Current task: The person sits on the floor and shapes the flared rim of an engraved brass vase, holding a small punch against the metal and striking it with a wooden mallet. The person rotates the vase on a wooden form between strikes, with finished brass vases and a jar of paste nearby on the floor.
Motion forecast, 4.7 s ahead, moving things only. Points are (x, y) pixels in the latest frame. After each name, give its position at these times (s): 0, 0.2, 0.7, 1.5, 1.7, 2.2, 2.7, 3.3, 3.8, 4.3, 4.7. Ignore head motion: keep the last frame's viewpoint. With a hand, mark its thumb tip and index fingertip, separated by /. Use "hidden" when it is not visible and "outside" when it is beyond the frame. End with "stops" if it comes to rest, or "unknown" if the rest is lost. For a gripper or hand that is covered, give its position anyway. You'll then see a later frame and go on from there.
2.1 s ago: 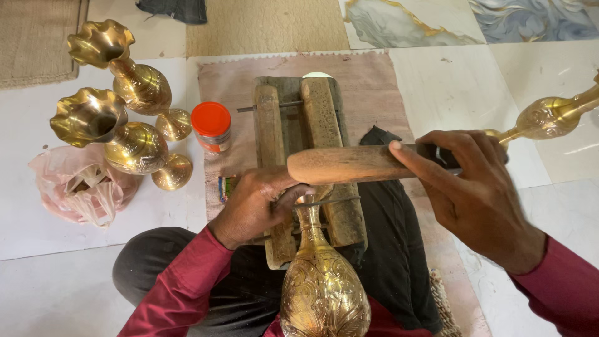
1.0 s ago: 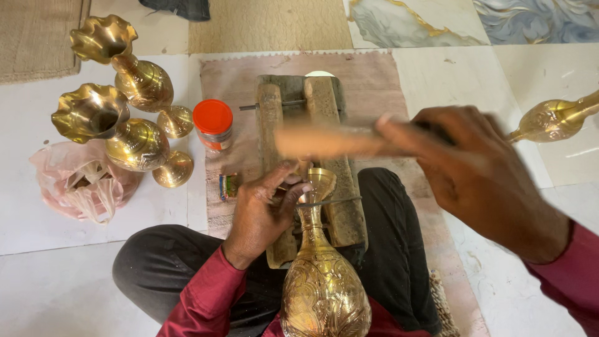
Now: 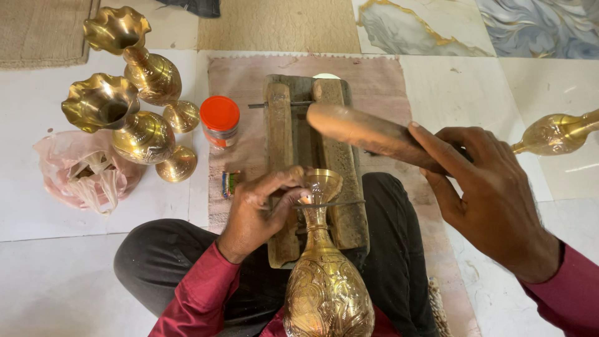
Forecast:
wooden mallet stick: (393, 141) (386, 146) (369, 149) (375, 148) (348, 153) (331, 151) (340, 119) (289, 115) (347, 118) (398, 144) (422, 197)
small metal punch: (307, 183) (303, 186) (296, 185) (288, 192) (288, 194) (283, 192) (281, 185) (276, 180) (284, 182) (321, 175) (354, 182)
left hand: (303, 192)/(306, 168) (300, 195)/(301, 181) (298, 194)/(300, 179) (295, 196)/(288, 192) (296, 199)/(295, 187) (294, 195)/(293, 188) (296, 192)/(287, 189) (295, 192)/(280, 172) (299, 190)/(289, 184) (323, 188)/(331, 160) (342, 195)/(363, 173)
right hand: (430, 173)/(415, 127) (420, 175)/(403, 131) (406, 173)/(382, 125) (419, 168)/(385, 132) (397, 168)/(370, 131) (379, 158)/(321, 138) (338, 150)/(297, 124) (325, 135)/(256, 108) (360, 139)/(303, 119) (422, 183)/(424, 132) (424, 220)/(437, 189)

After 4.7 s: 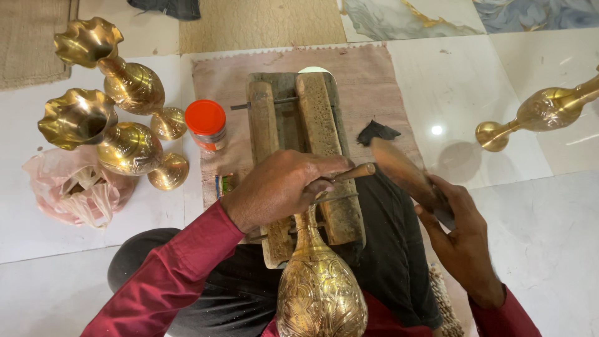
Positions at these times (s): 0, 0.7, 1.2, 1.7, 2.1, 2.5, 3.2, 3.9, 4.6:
wooden mallet stick: (416, 184) (440, 186) (436, 170) (420, 163) (416, 160) (395, 140) (392, 134) (401, 130) (423, 150)
small metal punch: (344, 176) (349, 183) (344, 177) (336, 176) (298, 169) (290, 181) (296, 182) (305, 175) (313, 176)
left hand: (333, 190)/(352, 167) (337, 195)/(361, 172) (334, 191)/(351, 166) (331, 189)/(342, 165) (299, 181)/(301, 152) (298, 191)/(291, 172) (302, 191)/(297, 175) (301, 190)/(305, 161) (304, 189)/(318, 166)
right hand: (420, 208)/(431, 175) (430, 210)/(448, 175) (430, 202)/(446, 163) (452, 188)/(441, 155) (437, 191)/(430, 143) (430, 161)/(410, 117) (425, 137)/(374, 122) (424, 164)/(422, 107) (449, 167)/(421, 136)

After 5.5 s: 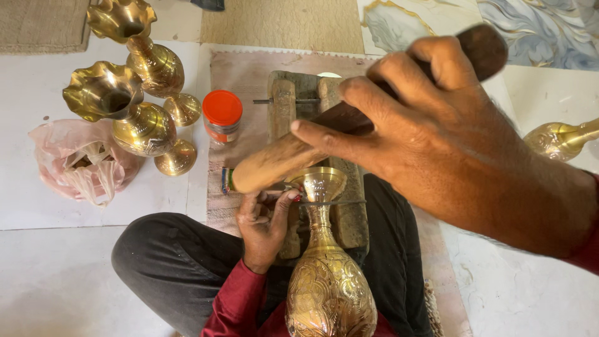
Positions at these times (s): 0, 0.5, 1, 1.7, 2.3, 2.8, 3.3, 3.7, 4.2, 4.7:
wooden mallet stick: (360, 112) (342, 99) (346, 118) (332, 139) (395, 166) (377, 265) (380, 252) (352, 254) (349, 263) (411, 212)
small metal punch: (276, 193) (273, 184) (279, 187) (291, 188) (218, 191) (235, 250) (227, 214) (239, 182) (270, 204) (318, 162)
engraved brass vase: (328, 273) (328, 273) (328, 273) (328, 273) (328, 273) (320, 269) (319, 260) (316, 257) (306, 273) (317, 273)
left hand: (292, 195)/(279, 181) (294, 192)/(280, 188) (293, 195)/(282, 176) (299, 199)/(298, 188) (239, 194)/(213, 181) (257, 245)/(226, 237) (252, 215)/(220, 198) (265, 188)/(236, 170) (290, 215)/(276, 203) (318, 180)/(325, 146)
right hand: (360, 137)/(297, 127) (345, 124)/(286, 113) (385, 125)/(314, 109) (386, 153)/(346, 111) (424, 197)/(412, 151) (359, 319)/(353, 258) (360, 293)/(344, 264) (352, 295)/(337, 269) (347, 314)/(329, 279) (406, 239)/(412, 204)

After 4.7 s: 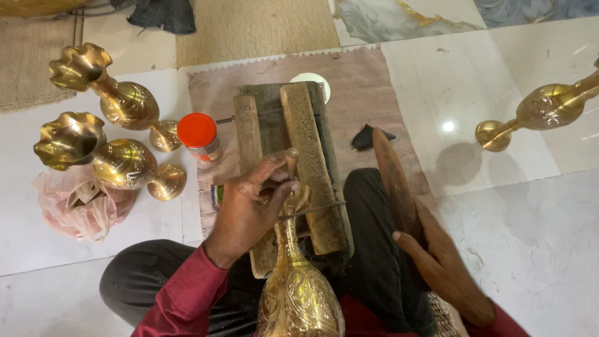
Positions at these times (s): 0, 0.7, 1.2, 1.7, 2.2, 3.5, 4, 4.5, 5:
wooden mallet stick: (400, 204) (394, 143) (398, 157) (414, 181) (413, 206) (410, 169) (384, 187) (366, 156) (358, 141)
small metal punch: (291, 170) (297, 171) (300, 176) (327, 174) (339, 184) (314, 184) (296, 201) (270, 179) (277, 178)
left hand: (295, 188)/(294, 154) (297, 187)/(297, 156) (301, 189)/(308, 162) (313, 189)/(336, 159) (314, 193)/(351, 173) (295, 198)/(312, 171) (297, 196)/(304, 184) (283, 187)/(274, 166) (284, 186)/(272, 159)
right hand: (397, 233)/(401, 196) (428, 171)/(410, 126) (427, 172)/(400, 144) (425, 211)/(433, 175) (410, 238)/(427, 201) (417, 195)/(431, 154) (417, 205)/(392, 177) (400, 175)/(378, 143) (389, 155)/(349, 132)

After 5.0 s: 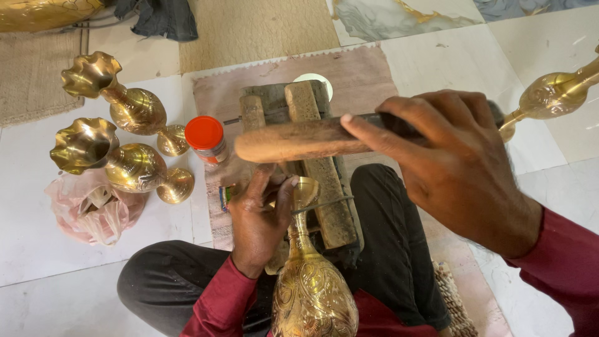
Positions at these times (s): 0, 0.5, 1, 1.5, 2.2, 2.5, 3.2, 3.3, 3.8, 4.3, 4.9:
wooden mallet stick: (365, 134) (366, 133) (396, 148) (451, 164) (438, 182) (408, 178) (400, 158) (389, 148) (382, 160) (331, 133) (335, 129)
small metal punch: (285, 175) (292, 169) (308, 166) (325, 172) (336, 178) (336, 179) (297, 182) (299, 176) (276, 182) (267, 178) (272, 172)
left hand: (292, 183)/(279, 157) (292, 182)/(284, 158) (305, 182)/(309, 151) (315, 189)/(331, 156) (317, 189)/(345, 168) (320, 189)/(350, 166) (302, 188)/(301, 172) (297, 187)/(294, 165) (286, 183)/(279, 172) (283, 185)/(266, 166) (284, 181)/(268, 162)
right hand: (397, 146)/(356, 124) (406, 149)/(377, 120) (426, 166)/(409, 136) (434, 200)/(463, 167) (426, 215)/(447, 186) (425, 206)/(431, 178) (434, 171)/(399, 150) (427, 176)/(415, 136) (425, 181)/(399, 146) (384, 152)/(353, 116) (387, 143)/(339, 113)

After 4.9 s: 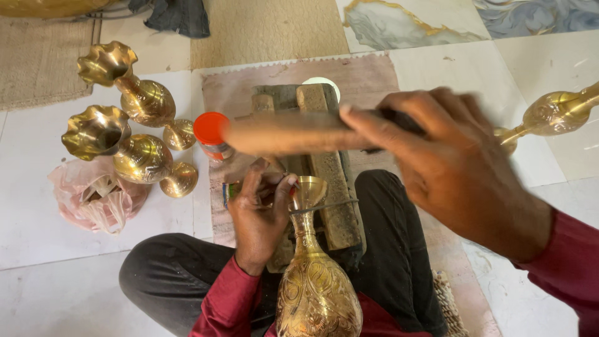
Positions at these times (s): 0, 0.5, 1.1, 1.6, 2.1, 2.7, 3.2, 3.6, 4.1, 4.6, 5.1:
wooden mallet stick: (346, 131) (392, 143) (451, 160) (411, 181) (428, 158) (387, 148) (348, 171) (377, 146) (310, 116) (299, 108) (341, 100)
small metal punch: (279, 170) (296, 168) (320, 170) (329, 174) (325, 172) (289, 186) (270, 183) (256, 180) (259, 182) (265, 172) (279, 169)
left hand: (289, 181)/(275, 161) (299, 180)/(291, 154) (311, 185)/(325, 159) (312, 187)/(335, 161) (310, 188)/(332, 159) (297, 187)/(294, 171) (289, 198)/(283, 190) (279, 187)/(265, 181) (279, 188)/(261, 180) (283, 184)/(265, 168) (290, 183)/(280, 157)
right hand: (396, 147)/(353, 115) (427, 159)/(394, 130) (445, 194)/(475, 156) (434, 212)/(433, 176) (427, 186)/(445, 147) (427, 161)/(379, 144) (378, 175)/(342, 160) (409, 154)/(372, 133) (357, 126)/(295, 108) (356, 126)/(299, 91) (394, 133)/(365, 85)

